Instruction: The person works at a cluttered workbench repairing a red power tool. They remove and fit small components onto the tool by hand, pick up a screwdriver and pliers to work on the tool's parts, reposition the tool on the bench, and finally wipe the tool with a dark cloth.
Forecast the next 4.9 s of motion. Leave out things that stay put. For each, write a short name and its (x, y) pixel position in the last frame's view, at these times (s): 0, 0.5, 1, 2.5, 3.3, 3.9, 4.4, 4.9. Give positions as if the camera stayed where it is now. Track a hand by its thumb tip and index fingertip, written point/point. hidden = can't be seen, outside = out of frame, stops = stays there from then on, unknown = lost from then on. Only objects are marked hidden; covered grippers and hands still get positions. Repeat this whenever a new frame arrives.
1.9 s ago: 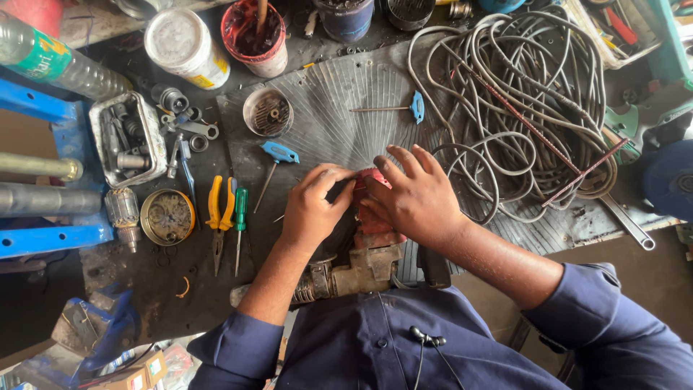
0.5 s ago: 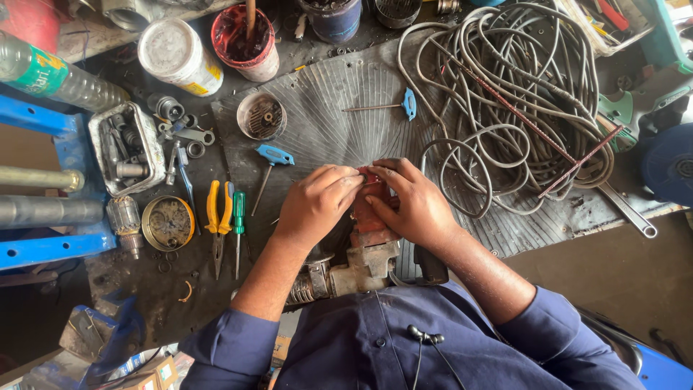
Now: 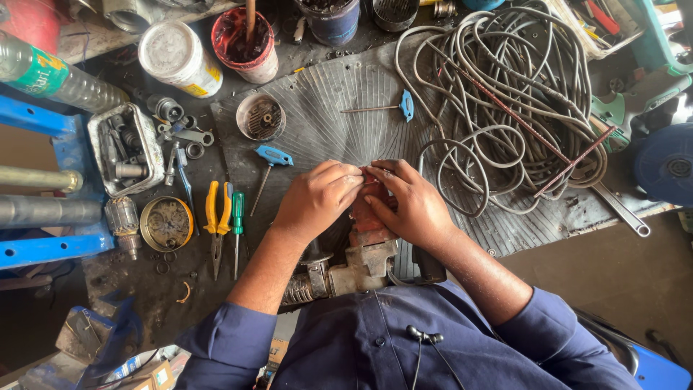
small yellow screwdriver: hidden hidden (299, 199) (350, 172) hidden hidden hidden hidden
left hand: (360, 186)/(359, 180) (336, 195)/(334, 177) (288, 206)/(297, 187) (358, 174)/(352, 154) (357, 178)/(368, 162) (361, 177)/(375, 156) (359, 174)/(376, 153) (357, 177)/(363, 157)
right hand: (371, 202)/(368, 166) (369, 185)/(359, 173) (360, 183)/(370, 179) (358, 189)/(369, 179) (359, 191)/(374, 183) (393, 176)/(387, 155) outside (391, 151)/(389, 140)

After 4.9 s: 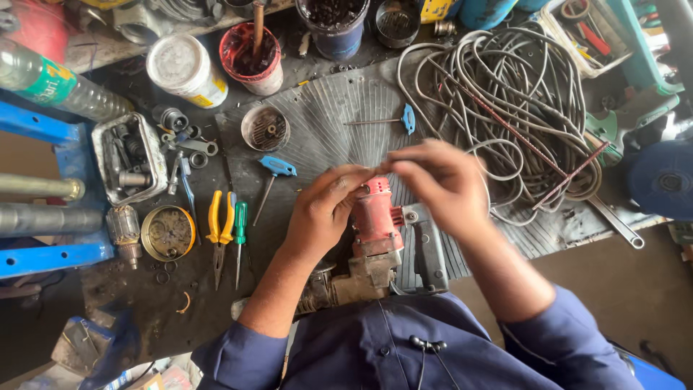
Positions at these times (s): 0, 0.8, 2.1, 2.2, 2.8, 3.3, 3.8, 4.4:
left hand: (363, 188)/(369, 170) (383, 185)/(374, 157) (380, 198)/(390, 179) (379, 198)/(385, 178) (368, 190)/(382, 166) (375, 177)/(384, 150) (380, 171)/(384, 143) (385, 177)/(383, 152)
right hand: (398, 164)/(395, 153) (369, 205)/(372, 191) (364, 198)/(370, 184) (365, 195)/(369, 180) (365, 191)/(369, 177) (358, 188)/(355, 167) (347, 188)/(347, 162) (348, 176)/(349, 158)

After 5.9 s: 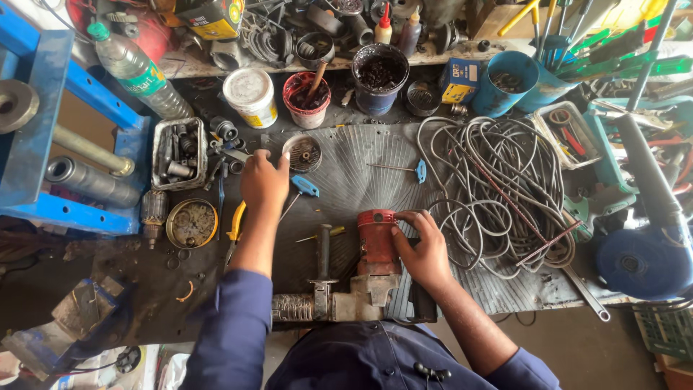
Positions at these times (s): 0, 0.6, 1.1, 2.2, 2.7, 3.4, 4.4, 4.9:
red rotary hammer drill: (375, 282) (374, 281) (375, 282) (367, 282) (363, 315) (387, 332) (380, 288) (382, 285)
round vented motor end cap: (302, 154) (309, 151) (331, 163) stops
left hand: (293, 142)/(270, 140) (302, 139)/(298, 137) (333, 152)/(314, 146) (311, 285)/(303, 280) (300, 301)/(309, 283) (313, 350)/(316, 316) (262, 282)/(265, 275) (269, 302)/(264, 266)
right hand: (394, 227)/(397, 213) (392, 228)/(393, 219) (391, 228)/(392, 221) (418, 334)/(402, 302) (445, 315)/(421, 303) (489, 353)/(454, 338) (441, 256)/(460, 245) (424, 251)/(428, 256)

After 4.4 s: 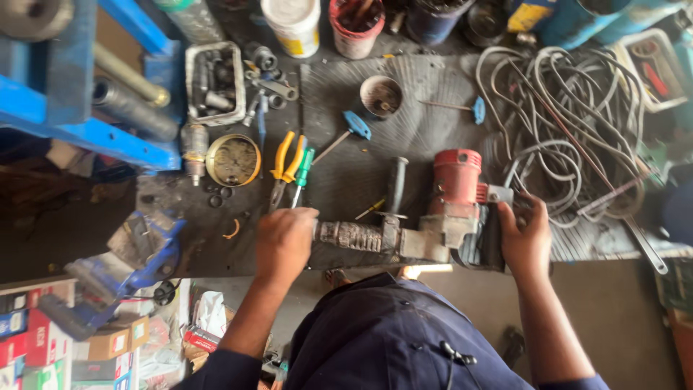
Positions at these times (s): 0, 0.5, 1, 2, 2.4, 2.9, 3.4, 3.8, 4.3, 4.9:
red rotary hammer drill: (433, 231) (435, 228) (470, 220) (588, 224) (492, 217) (461, 241) outside (181, 385) (172, 315) (133, 312)
metal vise handle: hidden hidden hidden hidden hidden hidden hidden outside (2, 371) outside
left hand: (311, 220)/(315, 213) (318, 240)/(313, 205) (389, 214)/(380, 158) (673, 298)/outside (515, 201)/(486, 187) (450, 254)/(432, 251) outside outside outside/(29, 327) outside/(18, 330)
right hand: (498, 200)/(518, 190) (482, 194)/(483, 201) (496, 249)/(551, 190) (500, 230)/(560, 210) (473, 252)/(512, 207) (494, 237)/(551, 199) (426, 315)/(424, 312) outside/(234, 377) (196, 354)/(206, 345) (152, 360)/(157, 354)

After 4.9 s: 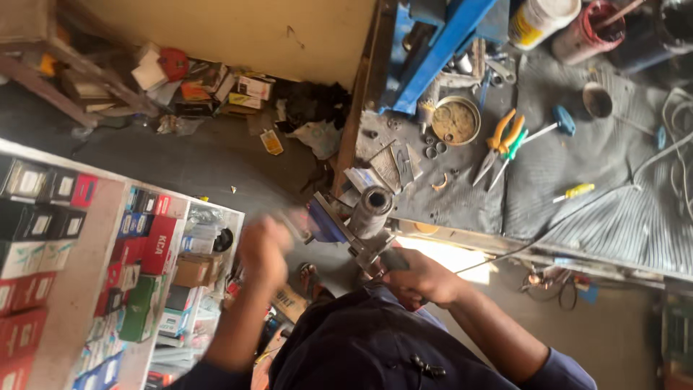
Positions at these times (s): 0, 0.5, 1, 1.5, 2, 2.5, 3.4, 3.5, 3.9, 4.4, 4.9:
metal vise handle: (290, 225) (288, 210) (308, 241) (280, 206) (323, 251) (304, 218) hidden hidden hidden hidden hidden
left hand: (272, 194)/(286, 221) (277, 189)/(299, 187) (312, 216)/(336, 231) (273, 170)/(271, 197) (360, 300)/(331, 285) (336, 257)/(333, 251) (431, 298)/(432, 288) (446, 303)/(444, 287) (420, 280)/(408, 281) (502, 272)/(502, 265) (674, 264)/(674, 258)
right hand: (388, 282)/(384, 278) (383, 281)/(377, 274) (386, 280)/(374, 270) (381, 281)/(373, 274) (383, 279)/(376, 272) (384, 276)/(377, 269) (417, 291)/(427, 278) (438, 294)/(445, 282) (537, 321)/(539, 312) (607, 302)/(605, 293) outside

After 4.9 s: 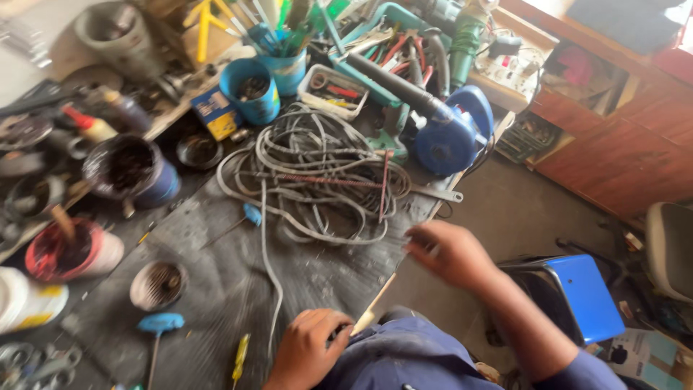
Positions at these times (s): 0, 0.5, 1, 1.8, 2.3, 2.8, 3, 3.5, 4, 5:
red-handled pliers: (388, 52) (388, 52) (392, 42) (398, 26) (397, 43) (397, 43) (412, 75) (394, 111) (333, 332) outside
left hand: (351, 329)/(346, 326) (395, 234)/(390, 231) (404, 224)/(397, 223) (387, 220)/(381, 218) (388, 223)/(381, 222) (394, 228)/(388, 227) (402, 227)/(396, 226) (267, 389)/outside outside unknown
right hand: (408, 250)/(409, 235) (445, 71)/(443, 64) (386, 73)/(376, 68) outside outside (424, 83)/(403, 73) (427, 64)/(413, 63) (406, 102)/(395, 100) outside outside

